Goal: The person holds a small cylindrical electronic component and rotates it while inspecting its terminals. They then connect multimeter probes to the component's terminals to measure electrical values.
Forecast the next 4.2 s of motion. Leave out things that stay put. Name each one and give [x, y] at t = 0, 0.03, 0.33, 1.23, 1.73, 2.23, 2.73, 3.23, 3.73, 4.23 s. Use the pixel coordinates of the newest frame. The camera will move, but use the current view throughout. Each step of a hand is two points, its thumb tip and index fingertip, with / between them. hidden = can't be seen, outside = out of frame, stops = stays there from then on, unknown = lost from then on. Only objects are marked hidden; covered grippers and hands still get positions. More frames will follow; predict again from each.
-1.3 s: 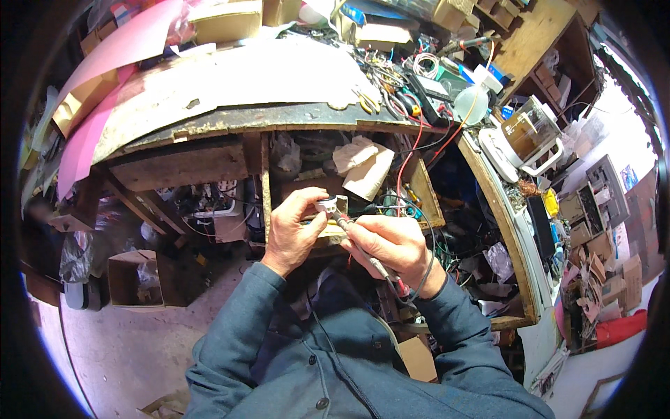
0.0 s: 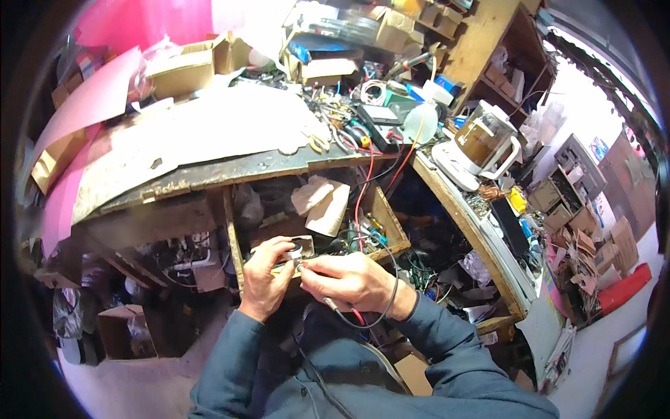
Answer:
pair of multimeter probes with red and black leads: [333, 302] [333, 299] [332, 298] [349, 267] [345, 295] [339, 295] [331, 291] [329, 291] [334, 287] [429, 128]
right hand: [320, 290]/[306, 276] [320, 290]/[306, 276] [317, 288]/[305, 273] [317, 267]/[312, 254] [318, 284]/[313, 271] [315, 284]/[309, 271] [312, 282]/[303, 270] [314, 282]/[305, 271] [315, 276]/[311, 266] [425, 127]/[416, 128]

